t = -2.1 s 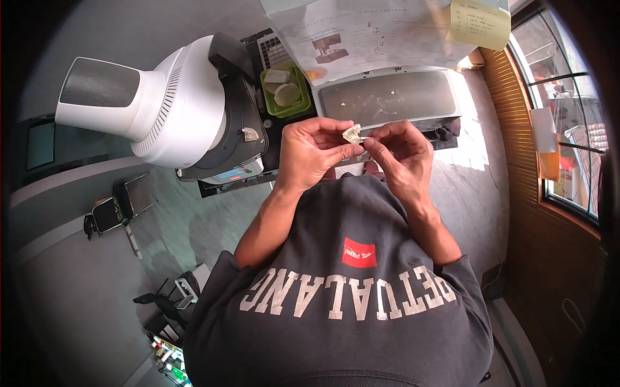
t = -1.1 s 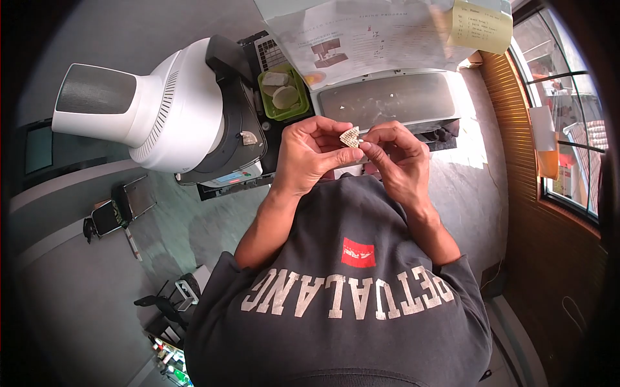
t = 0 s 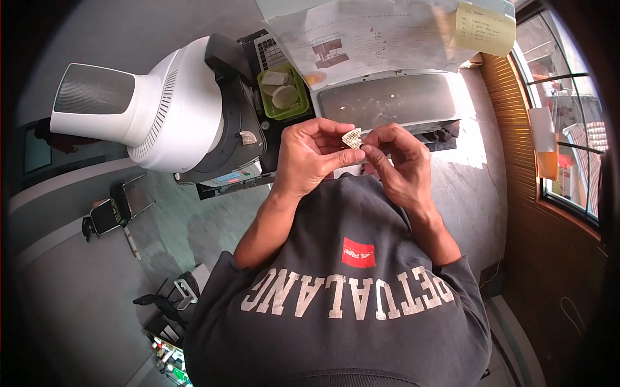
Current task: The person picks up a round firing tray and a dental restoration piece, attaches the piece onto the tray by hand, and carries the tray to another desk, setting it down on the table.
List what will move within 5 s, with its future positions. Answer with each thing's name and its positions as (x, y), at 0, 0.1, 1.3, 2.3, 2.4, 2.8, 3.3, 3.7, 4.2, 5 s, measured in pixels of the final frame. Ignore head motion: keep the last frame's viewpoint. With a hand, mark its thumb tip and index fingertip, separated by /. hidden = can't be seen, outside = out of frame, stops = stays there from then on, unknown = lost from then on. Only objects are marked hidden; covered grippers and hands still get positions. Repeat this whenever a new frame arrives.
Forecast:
wedge-shaped honeycomb firing tray piece: (353, 138) (354, 139) (349, 140) (355, 148) (355, 148) (357, 152) stops
left hand: (358, 155)/(352, 129) (359, 155)/(354, 128) (356, 155)/(345, 129) (361, 162)/(354, 139) (360, 162)/(355, 139) (361, 164)/(357, 143) (361, 168)/(360, 148) (365, 170)/(363, 149) (365, 169)/(363, 147) (364, 168)/(359, 144)
right hand: (365, 149)/(366, 144) (366, 149)/(366, 144) (369, 151)/(369, 144) (370, 154)/(369, 148) (369, 155)/(368, 150) (369, 157)/(367, 152) (370, 163)/(367, 157) (371, 163)/(369, 154) (373, 161)/(370, 151) (372, 163)/(374, 156)

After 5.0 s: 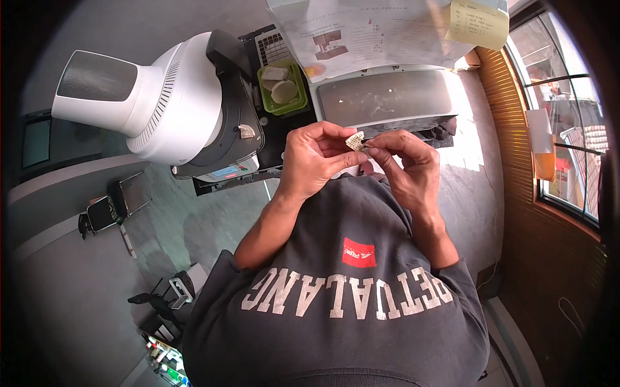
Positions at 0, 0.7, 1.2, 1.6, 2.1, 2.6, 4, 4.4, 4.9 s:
wedge-shaped honeycomb firing tray piece: (356, 141) (357, 145) (344, 152) (304, 163) (282, 166) (272, 169) (261, 184) stops
round beige firing tray: (284, 92) (284, 92) (284, 92) (284, 92) (284, 92) (284, 92) (278, 93) (271, 77) (279, 70)
left hand: (362, 155)/(357, 133) (363, 157)/(359, 137) (349, 166)/(343, 145) (311, 174)/(304, 157) (288, 178)/(281, 161) (276, 182)/(271, 165) (264, 194)/(261, 179) stops
right hand: (370, 151)/(372, 144) (372, 151)/(372, 145) (360, 156)/(361, 152) (379, 292)/(406, 286) (218, 339)/(259, 365) (184, 300)/(212, 327) (279, 91)/(272, 82) (275, 70)/(271, 63) (273, 64)/(278, 58)

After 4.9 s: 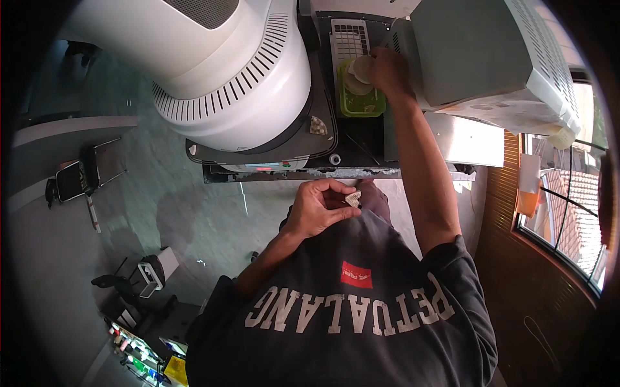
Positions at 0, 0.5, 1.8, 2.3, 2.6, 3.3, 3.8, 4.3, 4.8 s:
wedge-shaped honeycomb firing tray piece: (354, 199) (354, 198) (353, 199) (350, 198) (350, 197) (351, 197) (363, 195) (386, 207) (387, 213)
left hand: (356, 213)/(351, 194) (356, 212)/(352, 193) (357, 213)/(352, 194) (353, 211)/(349, 193) (353, 210)/(349, 192) (354, 211)/(349, 192) (368, 209)/(363, 188) (388, 221)/(385, 199) (390, 227)/(388, 205)
right hand: (367, 61)/(371, 57) (363, 63)/(366, 58) (356, 102)/(361, 98) (357, 102)/(359, 97) (354, 104)/(359, 95) (361, 102)/(364, 98) (388, 196)/(389, 194) (402, 214)/(405, 211) (401, 221)/(405, 221)

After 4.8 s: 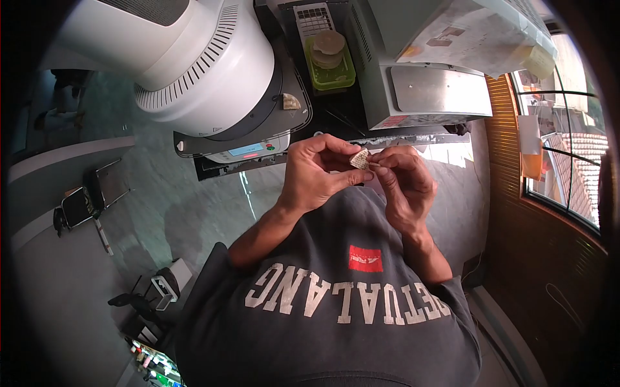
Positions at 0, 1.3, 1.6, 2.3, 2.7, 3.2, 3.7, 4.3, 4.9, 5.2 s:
wedge-shaped honeycomb firing tray piece: (359, 160) (359, 151) (358, 151) (357, 151) (359, 149) stops
left hand: (366, 175)/(358, 152) (365, 168)/(355, 144) (367, 168)/(350, 147) (367, 163)/(347, 147) (368, 163)/(349, 145) (369, 163)/(352, 143) (367, 161)/(351, 140) (369, 161)/(353, 141) (367, 159)/(354, 140) (364, 154)/(351, 137)
right hand: (377, 167)/(380, 164) (378, 159)/(382, 154) (375, 160)/(381, 156) (374, 161)/(376, 154) (377, 157)/(379, 152) (384, 155)/(385, 152) (379, 155)/(383, 151) (370, 161)/(377, 153) stops

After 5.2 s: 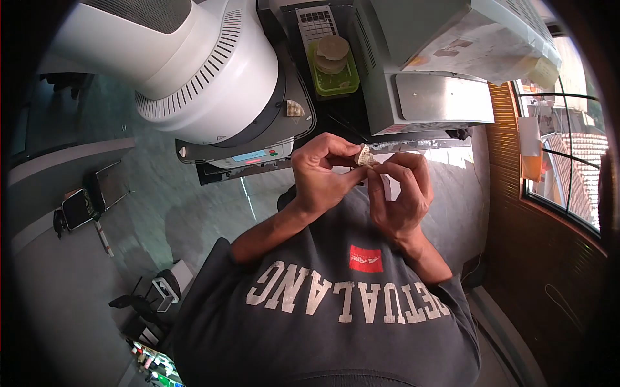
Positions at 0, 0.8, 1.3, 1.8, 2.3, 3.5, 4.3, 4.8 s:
left hand: (370, 166)/(358, 150) (371, 170)/(359, 149) (368, 169)/(361, 149) (369, 171)/(362, 145) (364, 169)/(358, 144) (359, 172)/(354, 149) stops
right hand: (374, 170)/(381, 166) (380, 162)/(385, 158) (377, 161)/(382, 158) (384, 154)/(387, 149) (379, 152)/(381, 147) (370, 170)/(377, 161) (373, 173)/(377, 162) (373, 169)/(372, 161)

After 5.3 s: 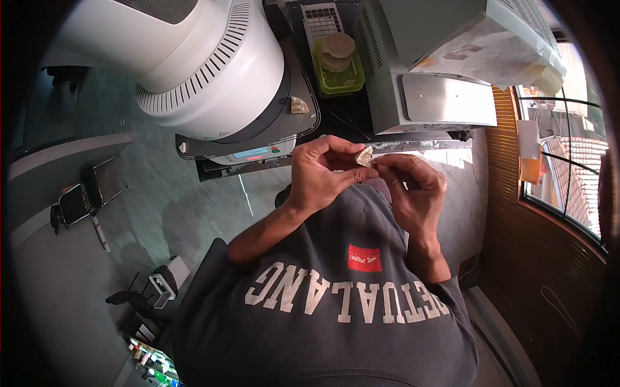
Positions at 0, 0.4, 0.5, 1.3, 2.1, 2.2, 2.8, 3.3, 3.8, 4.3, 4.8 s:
wedge-shaped honeycomb firing tray piece: (365, 157) (365, 156) (366, 156) (364, 154) (356, 145) (356, 145) (363, 142) (400, 131) (427, 106) stops
left hand: (370, 173)/(362, 150) (372, 172)/(363, 149) (372, 172)/(363, 150) (369, 169)/(363, 144) (363, 160)/(355, 136) (363, 160)/(355, 135) (368, 158)/(363, 133) (402, 145)/(400, 121) (427, 120)/(423, 99) (379, 77)/(372, 65) (341, 57)/(344, 33)
right hand: (382, 167)/(381, 160) (384, 165)/(383, 159) (386, 165)/(385, 159) (383, 163)/(382, 156) (375, 158)/(374, 153) (375, 158)/(374, 152) (393, 153)/(393, 148) (431, 152)/(433, 146) (470, 147)/(470, 142) (479, 142)/(478, 137) (484, 148)/(484, 143)

